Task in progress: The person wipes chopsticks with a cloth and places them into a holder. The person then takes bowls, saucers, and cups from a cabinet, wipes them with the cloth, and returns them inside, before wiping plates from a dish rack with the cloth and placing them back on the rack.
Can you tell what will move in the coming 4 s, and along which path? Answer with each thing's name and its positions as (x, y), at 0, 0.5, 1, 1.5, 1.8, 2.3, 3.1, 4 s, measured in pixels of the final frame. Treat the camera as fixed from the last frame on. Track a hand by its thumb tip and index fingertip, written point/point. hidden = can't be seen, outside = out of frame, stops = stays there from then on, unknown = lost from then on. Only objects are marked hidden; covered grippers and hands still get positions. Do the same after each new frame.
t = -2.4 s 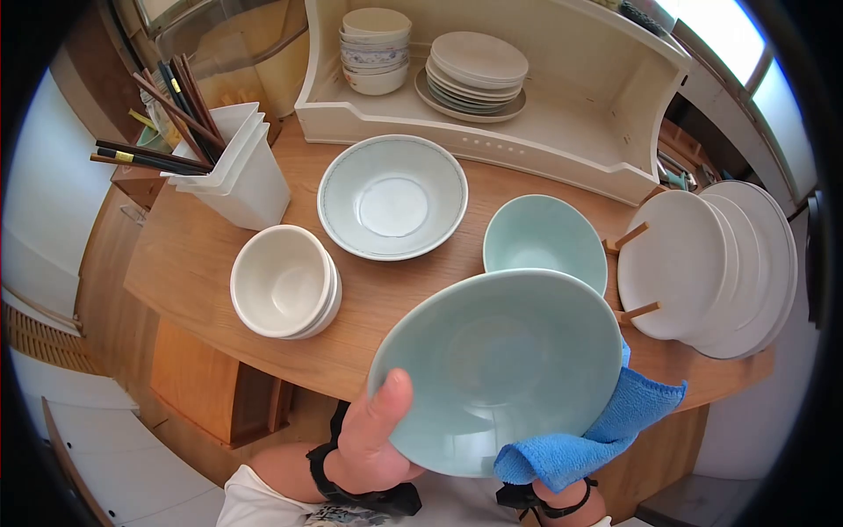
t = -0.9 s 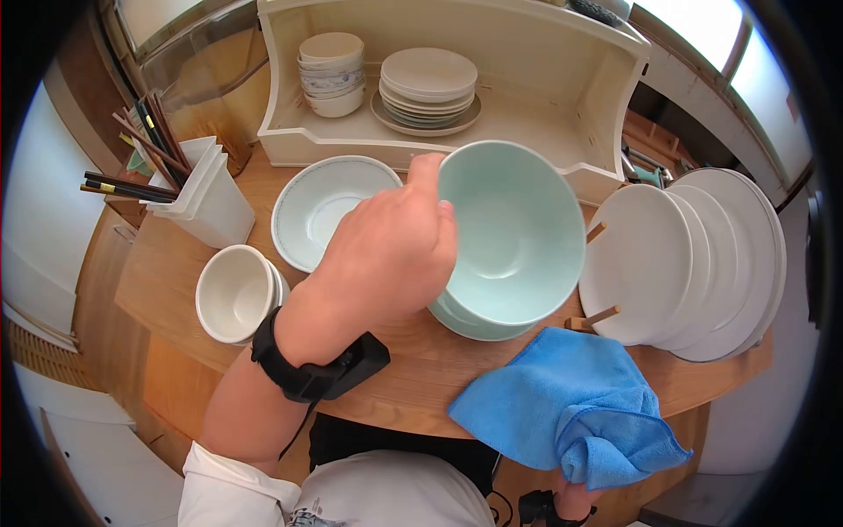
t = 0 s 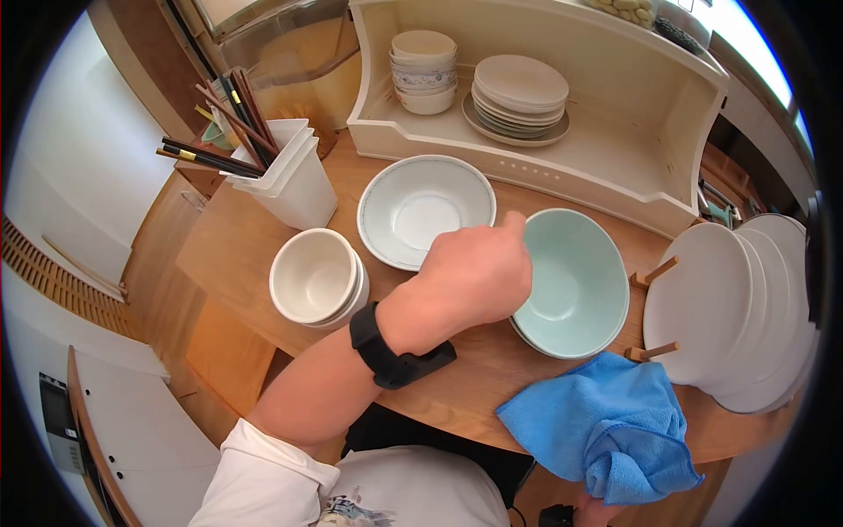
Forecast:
wide white patterned bowl: (425, 211) (425, 211) (422, 212) (451, 189) (482, 444) (459, 385) (438, 395) (447, 392)
blue cloth: (603, 428) (597, 425) (591, 428) (604, 434) (564, 436) (641, 459) (488, 426) (514, 427)
left hand: (518, 252)/(508, 231) (476, 163)/(454, 130) (407, 183)/(406, 175) (391, 141)/(400, 130) (411, 419)/(465, 368) (366, 344)/(433, 331) (320, 461)/(376, 344) (340, 466)/(375, 340)
right hand: (574, 466)/(589, 440) (544, 461)/(562, 433) (559, 471)/(579, 440) (555, 383)/(586, 326) (529, 480)/(556, 431) (474, 448)/(493, 394) (403, 475)/(399, 422) (433, 450)/(430, 398)

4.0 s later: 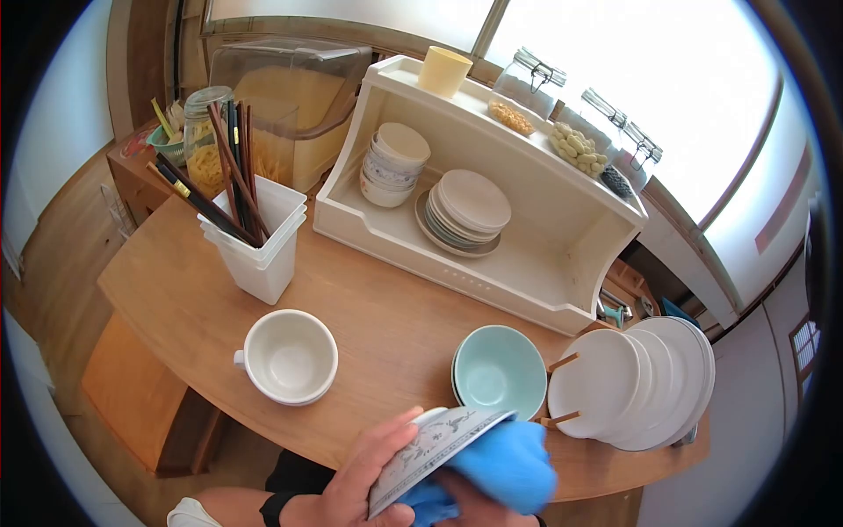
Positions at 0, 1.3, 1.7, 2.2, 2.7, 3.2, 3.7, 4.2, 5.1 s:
wide white patterned bowl: (436, 456) (488, 501) (484, 507) (473, 500) (476, 500) (464, 501) (466, 512) (490, 468) (426, 384)
blue cloth: (498, 469) (485, 457) (539, 471) (568, 455) (521, 440) (542, 450) (531, 463) (505, 521) (553, 467)
left hand: (417, 517)/(415, 424) outside/(409, 500) outside/(437, 491) (423, 521)/(440, 452) outside/(445, 469) outside/(436, 473) outside/(438, 489) (457, 479)/(472, 425) (404, 372)/(411, 312)
right hand: (434, 498)/(434, 460) (509, 447)/(516, 412) (493, 455)/(507, 412) (483, 485)/(503, 434) (470, 475)/(478, 442) (458, 471)/(466, 442) (460, 486)/(466, 462) (485, 500)/(490, 478) (547, 476)/(557, 456)

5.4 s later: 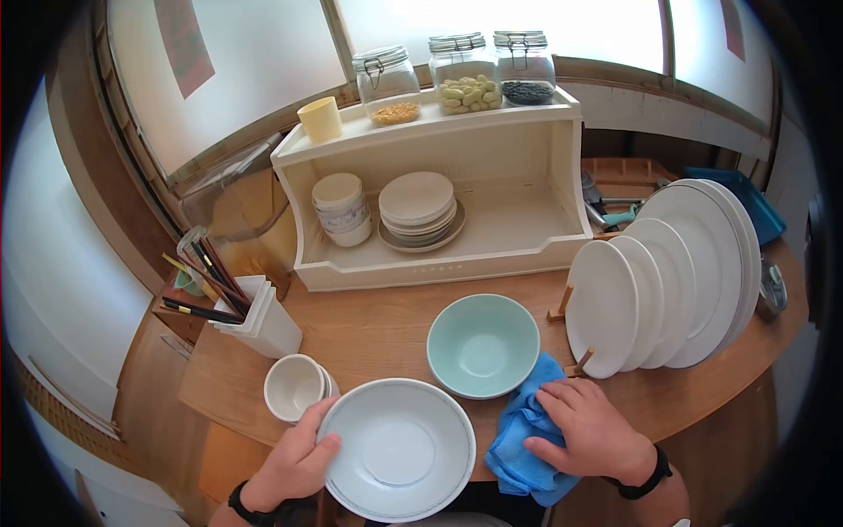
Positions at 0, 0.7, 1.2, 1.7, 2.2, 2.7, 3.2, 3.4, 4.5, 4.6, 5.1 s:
light teal bowl: (483, 345) (483, 345) (462, 330) (449, 320) (442, 314) (413, 304) (385, 414) (389, 414) stops
light teal bowl: (478, 350) (478, 350) (457, 338) (445, 328) (438, 324) (407, 313) (376, 418) (381, 419) (389, 419) (389, 418) hidden
wide white patterned bowl: (396, 449) (393, 438) (395, 431) (395, 425) (390, 422) (397, 420) (393, 428) stops
blue cloth: (529, 435) (478, 403) stops
left hand: (335, 437)/(336, 400) (346, 440)/(346, 407) (352, 435)/(356, 408) (348, 431)/(357, 412) (347, 431)/(356, 412) (353, 432)/(360, 413) (341, 429)/(354, 410) (341, 429)/(354, 412) (278, 407)/(279, 394) (279, 407)/(282, 397) (265, 409)/(268, 404)
right hand: (536, 439)/(544, 397) (510, 354)/(535, 328) (496, 341)/(502, 333) (484, 316)/(497, 314) (471, 299)/(479, 298) (445, 279)/(449, 278) (412, 377)/(425, 373) (416, 379)/(430, 376) (428, 380)/(437, 367) (429, 381)/(438, 366) (355, 376)/(379, 360)

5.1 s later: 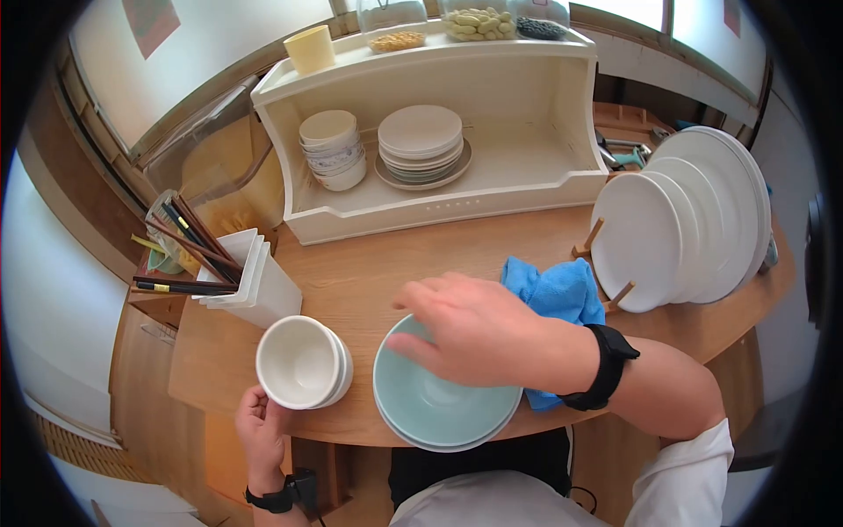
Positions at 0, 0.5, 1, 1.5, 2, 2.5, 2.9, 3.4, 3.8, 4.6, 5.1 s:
light teal bowl: (445, 393) (445, 393) (445, 393) (445, 393) (445, 393) (445, 393) (436, 378) (441, 325) (480, 164) (522, 133) (519, 130)
light teal bowl: hidden hidden hidden hidden hidden hidden hidden hidden (484, 177) (523, 141) (519, 137)
wide white patterned bowl: (445, 406) (445, 406) hidden hidden hidden hidden (438, 384) (442, 332) (486, 187) (525, 147) (521, 143)
stacked white cups: (303, 362) (389, 373) (455, 379) (455, 377) (460, 382) (458, 375) (463, 375) (463, 315) (501, 151) (538, 132) (536, 129)
left hand: (276, 395)/(277, 387) (324, 402)/(320, 381) (395, 414)/(388, 390) (402, 412)/(396, 392) (403, 411)/(398, 393) (400, 424)/(363, 378) (406, 452)/(397, 401) (404, 378)/(396, 335) (449, 179)/(458, 178) (504, 147)/(509, 155) (507, 138)/(506, 151)
right hand: (401, 337)/(424, 311) (441, 344)/(467, 341) (503, 347)/(519, 346) (493, 342)/(511, 342) (494, 344)/(503, 339) (495, 341)/(500, 298) (483, 356)/(471, 322) (495, 296)/(482, 268) (522, 141)/(517, 144) (533, 119)/(546, 128) (525, 111)/(539, 119)

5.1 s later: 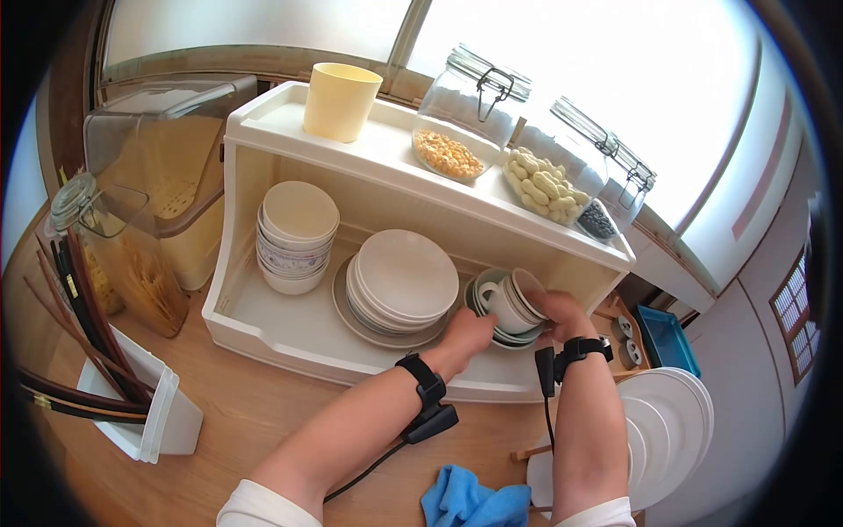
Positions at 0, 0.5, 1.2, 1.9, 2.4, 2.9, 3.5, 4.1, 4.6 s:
blue cloth: (474, 502) (474, 502) (437, 498) outside outside (391, 497) (340, 482) (334, 430) (392, 499)
small white plate: (548, 477) (548, 477) (548, 477) (564, 486) (450, 515) (387, 474) (354, 449) (366, 476) (320, 502)
left hand: (494, 316)/(483, 320) (500, 384)/(476, 349) (590, 512)/(613, 475) (600, 493)/(604, 489) outside (348, 511)/(389, 497) (245, 488)/(314, 473) (257, 494)/(318, 464) outside/(309, 514)
right hand: (525, 290)/(529, 296) (538, 325)/(553, 312) outside outside outside outside outside outside/(322, 507) outside

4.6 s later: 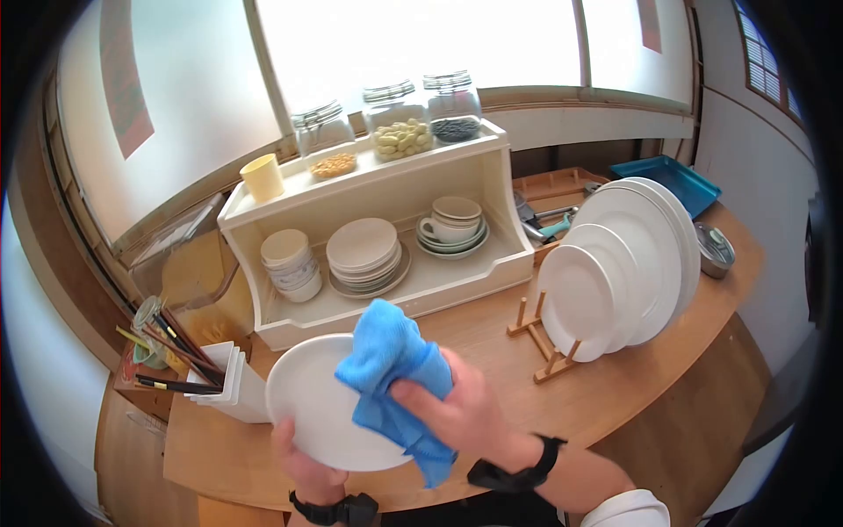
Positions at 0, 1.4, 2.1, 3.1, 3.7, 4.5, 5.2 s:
blue cloth: (396, 386) (500, 407) (520, 384) (489, 381) (473, 400) (498, 400) (502, 401)
small white plate: (345, 402) (418, 455) (426, 448) (410, 428) (404, 436) (420, 464) (424, 473)
left hand: (282, 419)/(311, 380) (363, 470)/(373, 437) (363, 463)/(377, 429) (372, 500)/(363, 444) (378, 488)/(375, 443) (363, 454)/(363, 427) (379, 491)/(394, 446)
right hand: (397, 386)/(406, 363) (494, 451)/(498, 412) (479, 451)/(491, 416) (487, 442)/(476, 409) (465, 462)/(458, 438) (475, 474)/(487, 439) (482, 496)/(471, 437)

